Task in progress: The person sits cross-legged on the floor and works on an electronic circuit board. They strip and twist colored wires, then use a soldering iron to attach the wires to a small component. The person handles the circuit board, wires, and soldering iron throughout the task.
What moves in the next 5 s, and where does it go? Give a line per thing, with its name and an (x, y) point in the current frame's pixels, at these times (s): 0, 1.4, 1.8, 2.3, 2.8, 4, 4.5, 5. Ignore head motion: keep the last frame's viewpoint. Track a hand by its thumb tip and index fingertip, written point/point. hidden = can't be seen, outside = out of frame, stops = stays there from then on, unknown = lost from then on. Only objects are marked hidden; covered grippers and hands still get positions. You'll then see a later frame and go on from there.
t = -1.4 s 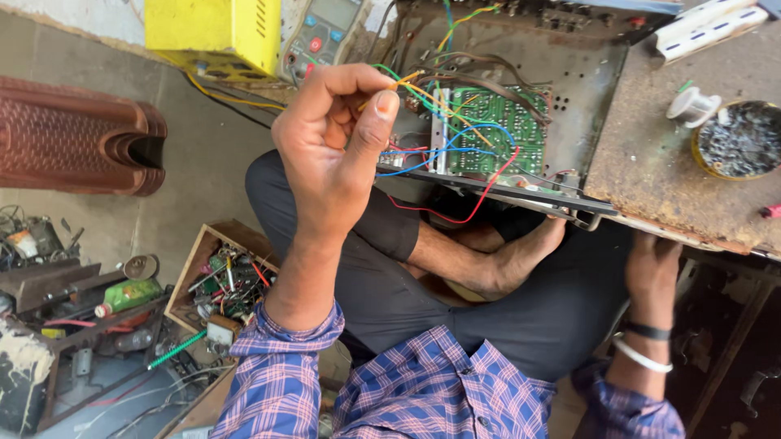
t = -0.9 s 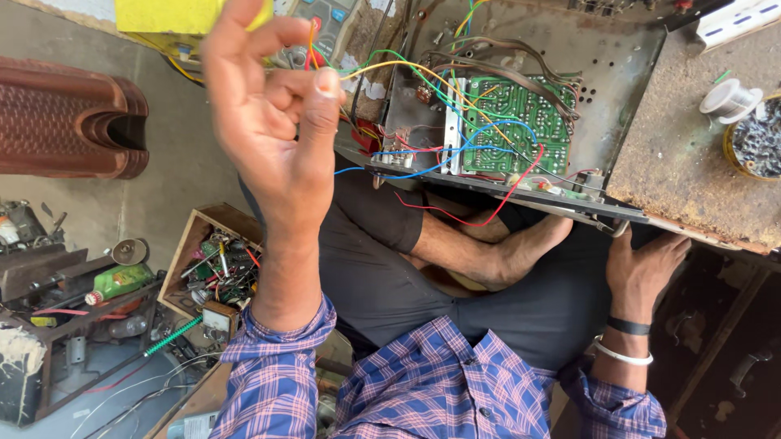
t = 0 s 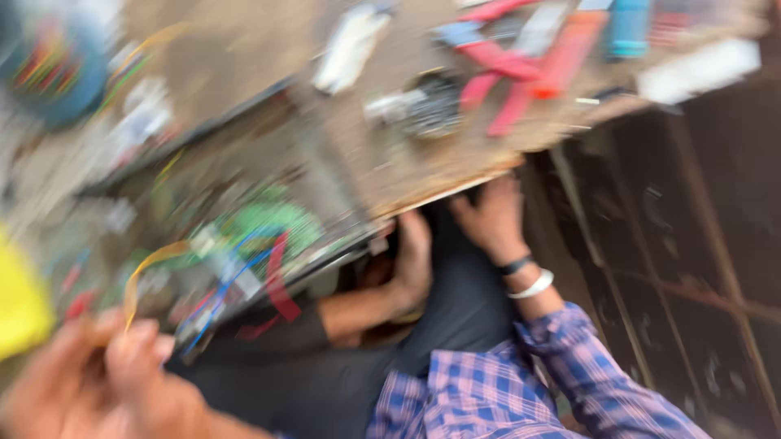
yellow and green wires: (153, 259) hidden hidden (155, 227) stops
left hand: (148, 324)/(98, 323) (444, 229)/(445, 200) (441, 227)/(441, 204) (441, 227)/(440, 208) (441, 239)/(443, 220) (474, 249)/(470, 234) (441, 327)/(434, 297) (107, 399)/(39, 392)
right hand: (451, 197)/(488, 152) (481, 178)/(528, 132) (479, 179)/(527, 134) (468, 181)/(515, 139) (632, 257)/(610, 235) (479, 285)/(478, 294) (428, 297)/(447, 301) (408, 280)/(428, 285)

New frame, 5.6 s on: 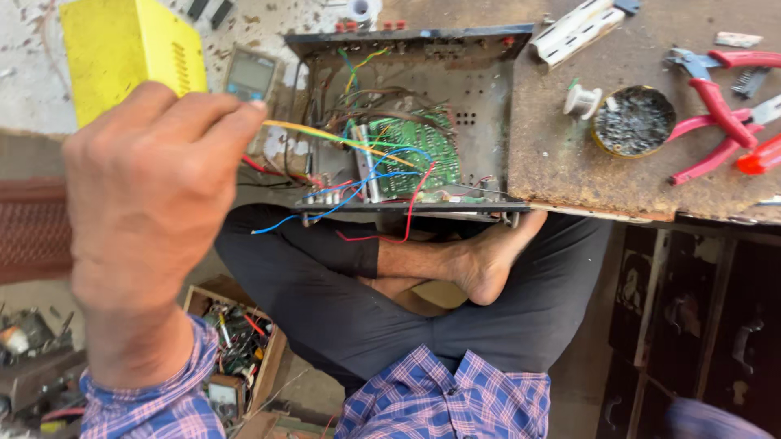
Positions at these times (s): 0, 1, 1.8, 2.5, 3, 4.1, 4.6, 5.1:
yellow and green wires: (320, 134) (357, 115) (348, 108) (303, 180) (354, 211) (436, 240) (374, 231) (373, 226)
left hand: (229, 138)/(250, 115) (338, 176)/(326, 110) (297, 83)/(315, 76) (304, 173)/(268, 164) (274, 254)/(267, 246) (401, 326)/(391, 324) (336, 302)/(318, 291) (355, 292)/(338, 281)
right hand: (611, 329)/(599, 308) (647, 379)/(617, 299) (675, 358)/(657, 286) (600, 276)/(602, 234) (590, 249)/(588, 218) (503, 266)/(500, 245) (614, 221)/(609, 222) (593, 215)/(589, 212)

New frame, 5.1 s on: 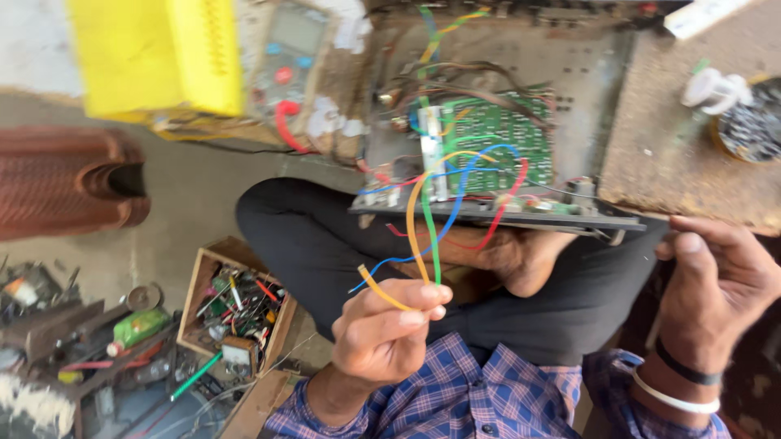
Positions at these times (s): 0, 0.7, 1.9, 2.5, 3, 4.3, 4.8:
yellow and green wires: (419, 219) (429, 221) (503, 236) (501, 236) (481, 238) (462, 218) (474, 215)
small potentiometer with black lead: hidden (591, 205) (683, 257) (613, 278) (580, 283) (528, 270) (543, 284)
left hand: (426, 319)/(411, 309) (466, 314)/(448, 309) (551, 310)/(549, 289) (589, 330)/(574, 312) (564, 307)/(548, 289) (524, 278)/(503, 274) (534, 288)/(513, 276)
right hand: (688, 233)/(682, 228) (619, 238)/(611, 201) (649, 250)/(691, 239) (589, 251)/(650, 278) (552, 276)/(596, 271) outside outside

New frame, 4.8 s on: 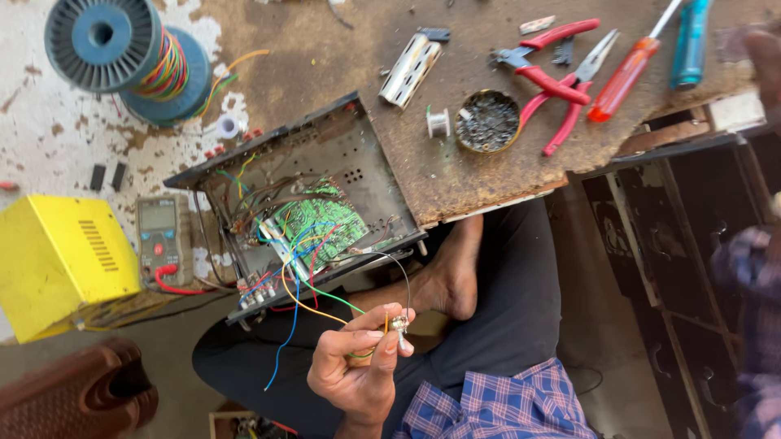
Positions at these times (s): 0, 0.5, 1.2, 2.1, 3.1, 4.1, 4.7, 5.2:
small potentiometer with black lead: (399, 326) (392, 322) (385, 324) (397, 338) (399, 324) (402, 318) (403, 318) (392, 311)
red-handled soldering iron: hidden hidden (761, 113) (774, 98) (552, 215) (526, 192) (527, 193) (598, 264)
left hand: (391, 334)/(372, 333) (385, 336)/(363, 329) (375, 334)/(355, 331) (386, 343)/(371, 340) (391, 333)/(374, 330) (394, 332)/(374, 328) (395, 333)/(376, 327) (386, 328)/(373, 318)
right hand: (752, 77)/(731, 60) outside/(780, 111) outside/(778, 120) outside/(778, 99) (591, 217)/(572, 220) (560, 197)/(541, 195) (565, 199)/(543, 195) (606, 273)/(591, 253)

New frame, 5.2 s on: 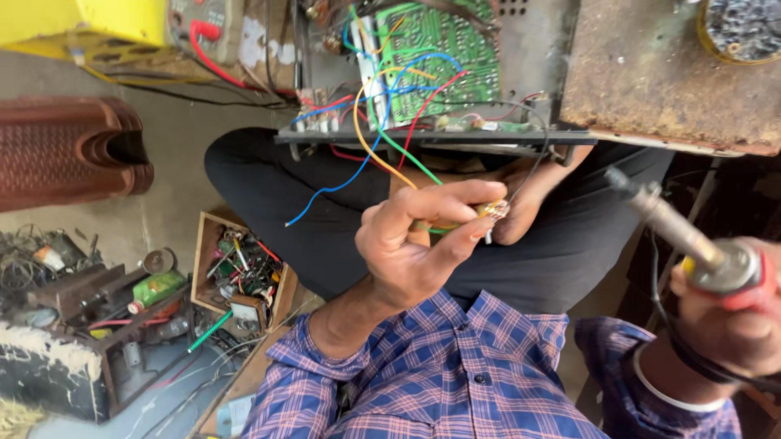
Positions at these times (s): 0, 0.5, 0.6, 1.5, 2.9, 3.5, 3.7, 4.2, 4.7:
yellow and green wires: (384, 163) (387, 169) (387, 170) (399, 177) (412, 169) (413, 171) (411, 169) (422, 166) (414, 175)
small potentiometer with black lead: (494, 211) (496, 216) (496, 216) (526, 236) (523, 222) (533, 218) (534, 220) (537, 227) (527, 226)
red-handled soldering iron: (730, 271) (668, 286) (669, 286) (640, 223) (654, 193) (667, 177) (676, 182) (671, 207) (730, 230)
left hand: (477, 229)/(462, 209) (482, 236)/(471, 209) (482, 236)/(471, 210) (508, 250)/(493, 232) (518, 263)/(492, 258) (510, 254)/(492, 246) (509, 255)/(495, 239) (523, 258)/(496, 260) (525, 251)/(491, 250)
right hand: (731, 284)/(722, 254) (673, 326)/(656, 275) (671, 321)/(667, 265) (535, 270)/(628, 264) (541, 238)/(641, 237) (552, 226)/(650, 227) (551, 224)/(661, 223) (548, 231)/(650, 245) (615, 242)/(738, 247)

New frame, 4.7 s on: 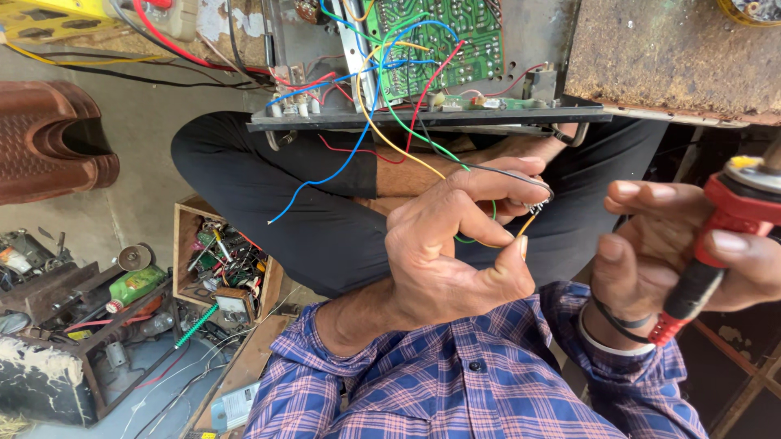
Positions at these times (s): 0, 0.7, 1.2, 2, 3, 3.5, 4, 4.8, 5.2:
red-handled soldering iron: (747, 201) (756, 234) (664, 171) (666, 172) (724, 309) (706, 306) (717, 311) (748, 309) (744, 285)
left hand: (532, 233)/(497, 233) (535, 233)/(500, 240) (540, 236)/(508, 245) (542, 237)/(504, 239) (535, 215)/(504, 230) (536, 213)/(503, 231) (535, 218)/(503, 236) stops
right hand: (622, 219)/(757, 218) (641, 246)/(704, 194) (572, 217)/(660, 216) (584, 238)/(662, 209) (725, 298)/(744, 284) (712, 299)/(732, 285) (718, 299)/(733, 285) (731, 290)/(743, 275) (750, 289)/(762, 275)

